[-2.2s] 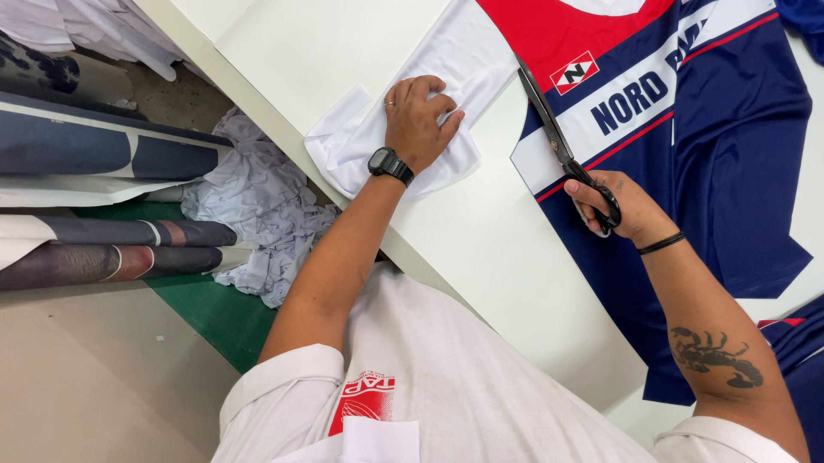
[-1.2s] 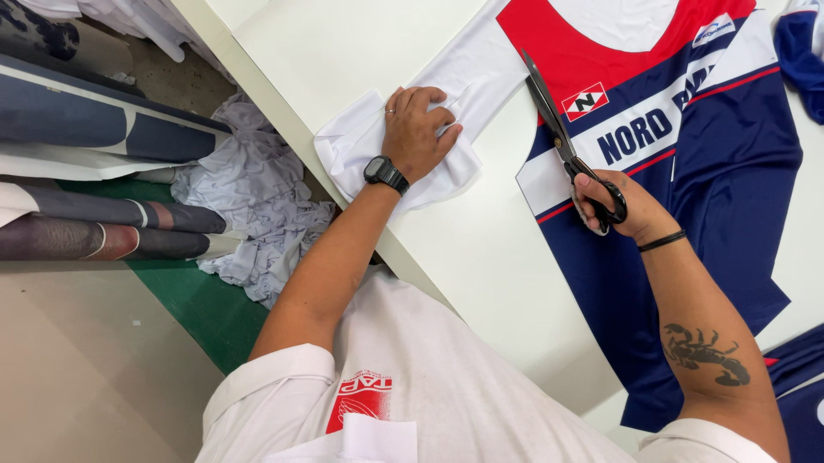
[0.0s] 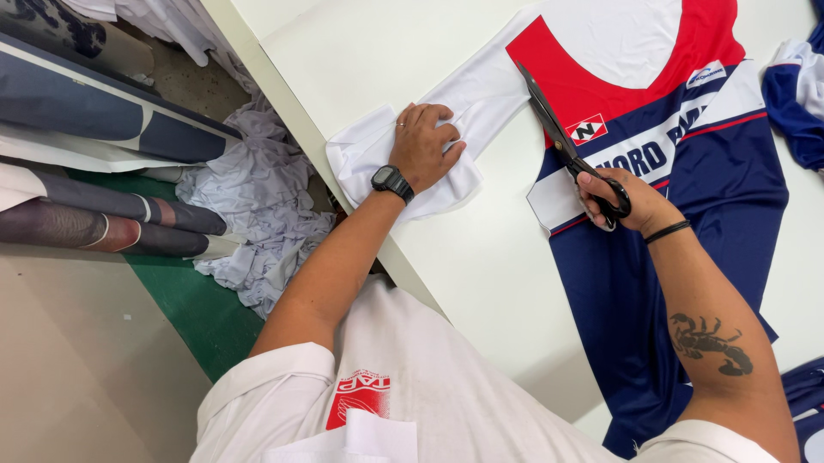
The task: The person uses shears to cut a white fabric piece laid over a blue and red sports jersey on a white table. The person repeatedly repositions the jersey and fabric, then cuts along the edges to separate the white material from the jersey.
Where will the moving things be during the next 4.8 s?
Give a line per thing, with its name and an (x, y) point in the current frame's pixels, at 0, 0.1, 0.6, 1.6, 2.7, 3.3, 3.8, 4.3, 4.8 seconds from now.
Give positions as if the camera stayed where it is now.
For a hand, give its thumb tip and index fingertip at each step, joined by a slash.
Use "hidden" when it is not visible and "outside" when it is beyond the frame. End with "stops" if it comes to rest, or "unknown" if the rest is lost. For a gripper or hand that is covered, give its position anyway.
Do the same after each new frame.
black-handled shears: (569, 153) (568, 153) (573, 150) (564, 129) (501, 230) (434, 129) (433, 98) (437, 87) (447, 76)
white fabric offcut: (418, 148) (418, 148) (415, 150) (414, 150) (398, 107) (400, 116) (397, 104) (395, 99) (396, 96)
left hand: (460, 145)/(453, 144) (460, 145)/(453, 144) (460, 145)/(453, 144) (460, 146)/(452, 146) (383, 30)/(371, 18) (441, 77)/(457, 53) stops
right hand: (576, 172)/(587, 201) (575, 171)/(586, 198) (578, 174)/(599, 198) (575, 147)/(587, 171) (496, 258)/(493, 278) (422, 143)/(403, 169) (419, 108)/(399, 135) (419, 92)/(400, 123) (431, 85)/(410, 114)

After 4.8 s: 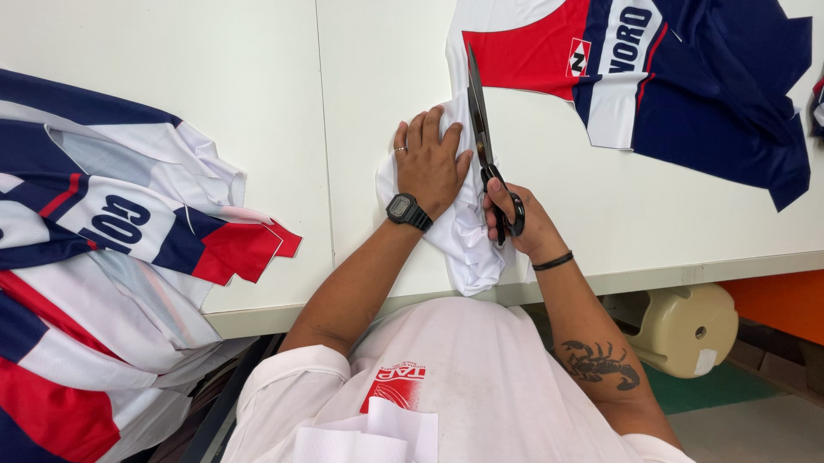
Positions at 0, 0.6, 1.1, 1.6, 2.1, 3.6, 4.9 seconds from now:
black-handled shears: (485, 158) (484, 142) (483, 140) (483, 118) (486, 118) (823, 181) hidden
navy, red and white jersey panel: (667, 54) (667, 54) (667, 54) (667, 54) (667, 54) (744, 157) outside
left hand: (468, 155)/(456, 126) (467, 155)/(457, 126) (467, 155)/(457, 127) (467, 156)/(456, 127) (467, 157)/(455, 133) (567, 230)/(531, 215) (445, 54)/(396, 9)
right hand: (494, 181)/(488, 208) (492, 162)/(488, 191) (489, 163)/(490, 191) (499, 133)/(489, 169) (501, 123)/(496, 159) (784, 223)/(823, 223) unknown

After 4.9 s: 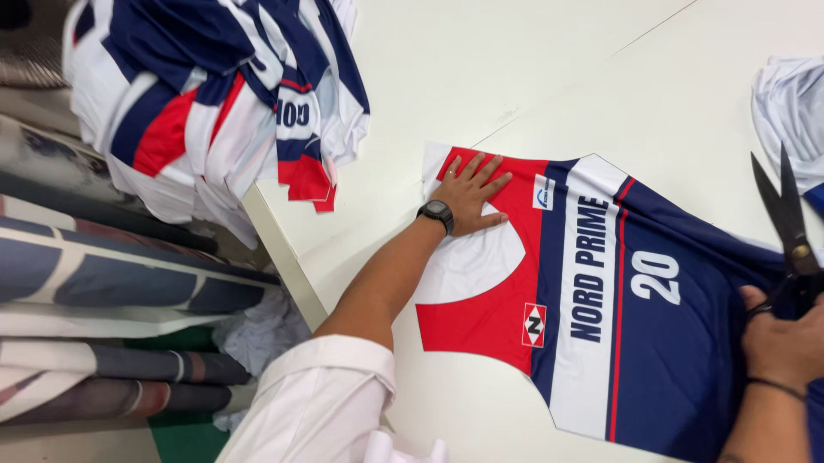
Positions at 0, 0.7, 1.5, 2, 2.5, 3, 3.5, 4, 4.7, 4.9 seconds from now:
black-handled shears: hidden (634, 353) (625, 416) outside outside outside outside stops
navy, red and white jersey panel: (637, 277) (624, 309) (624, 384) (545, 378) (479, 352) stops
left hand: (509, 217)/(510, 172) (418, 357)/(429, 319) (428, 462)/(453, 425) (423, 326)/(445, 297) (420, 452)/(464, 434) (407, 428)/(441, 422) (408, 425)/(435, 419) stops

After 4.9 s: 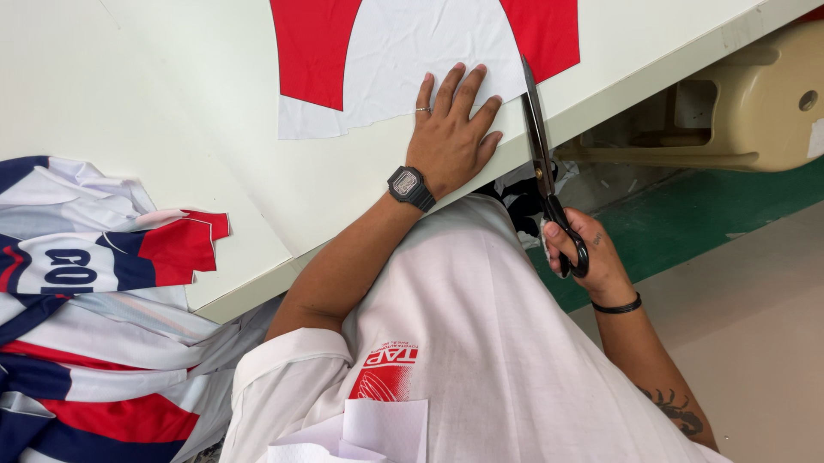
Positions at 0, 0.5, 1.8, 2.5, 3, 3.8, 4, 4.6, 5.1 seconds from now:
black-handled shears: (543, 176) (547, 173) (552, 141) (549, 120) (553, 122) (555, 93) (556, 88) (561, 86) (556, 63)
left hand: (496, 135)/(496, 101) (496, 136)/(496, 100) (496, 135)/(494, 100) (496, 136)/(494, 101) (497, 136)/(494, 102) (497, 137)/(493, 103) (498, 137)/(493, 103) (508, 124)/(495, 93) (462, 65)/(455, 67)
right hand: (545, 223)/(549, 238) (555, 219)/(553, 231) (571, 184)/(567, 201) (567, 162)/(568, 182) (565, 164)/(576, 183) (579, 136)/(582, 158) (576, 128)/(588, 152) (574, 130)/(599, 147) (592, 101)/(591, 127)

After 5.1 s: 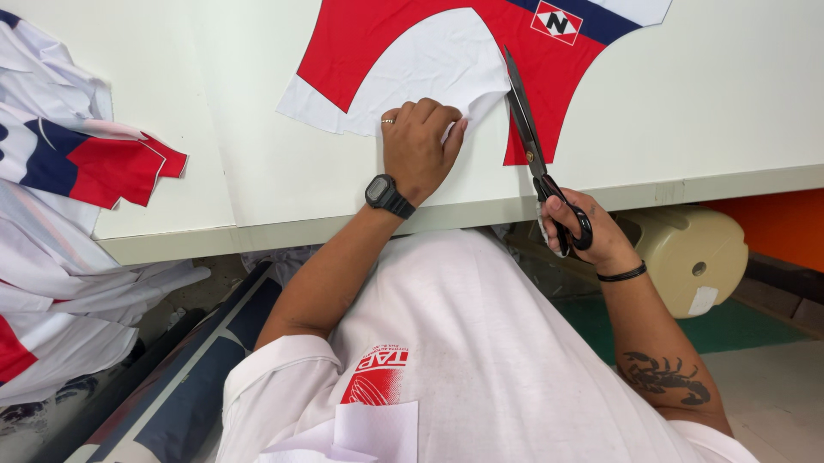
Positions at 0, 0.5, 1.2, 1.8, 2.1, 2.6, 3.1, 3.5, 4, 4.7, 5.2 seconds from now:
black-handled shears: (534, 157) (540, 150) (541, 148) (546, 127) (549, 122) (553, 120) (554, 104) (555, 102) (571, 98) outside outside
navy, red and white jersey panel: (509, 15) (509, 15) (509, 15) (509, 15) (509, 15) (509, 15) (509, 15) (509, 15) (509, 15) outside outside
left hand: (463, 124)/(457, 123) (443, 131)/(438, 131) (442, 129)/(437, 130) (424, 129)/(422, 129) (422, 128)/(419, 130) (422, 130)/(419, 132) (413, 135)/(411, 138) (410, 135)/(408, 139) (395, 141)/(392, 143) (391, 11)/(324, 10) outside
right hand: (552, 198)/(544, 219) (559, 184)/(556, 207) (547, 186)/(562, 206) (567, 160)/(574, 185) (570, 152)/(576, 176) (567, 153)/(579, 172) (576, 132)/(587, 154) (574, 130)/(587, 151) (612, 123)/(606, 144) outside outside

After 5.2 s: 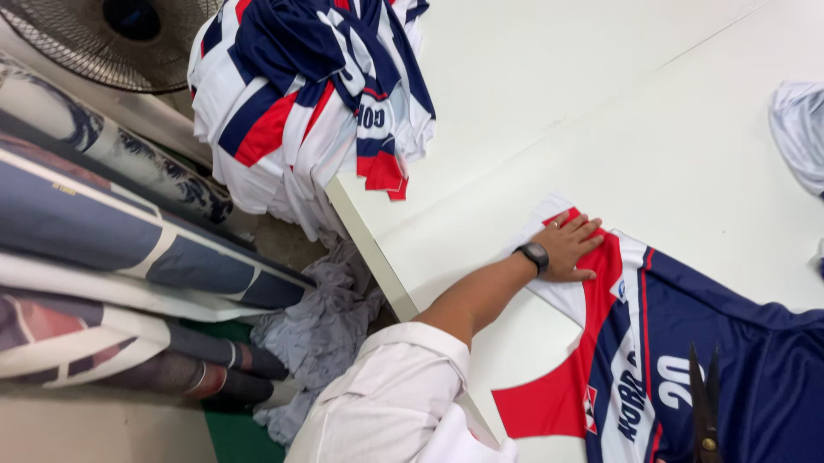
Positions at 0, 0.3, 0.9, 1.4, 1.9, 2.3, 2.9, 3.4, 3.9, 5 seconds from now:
black-handled shears: (707, 440) (724, 442) (752, 445) outside (664, 448) (575, 457) (558, 426) (558, 421) stops
navy, red and white jersey panel: (663, 373) (662, 371) (668, 410) (656, 412) (649, 405) stops
left hand: (597, 276)/(602, 234) (540, 305)/(547, 273) (508, 327)/(510, 296) (487, 333)/(487, 304) (478, 338)/(476, 311) (478, 335)/(475, 317) (496, 327)/(495, 307) stops

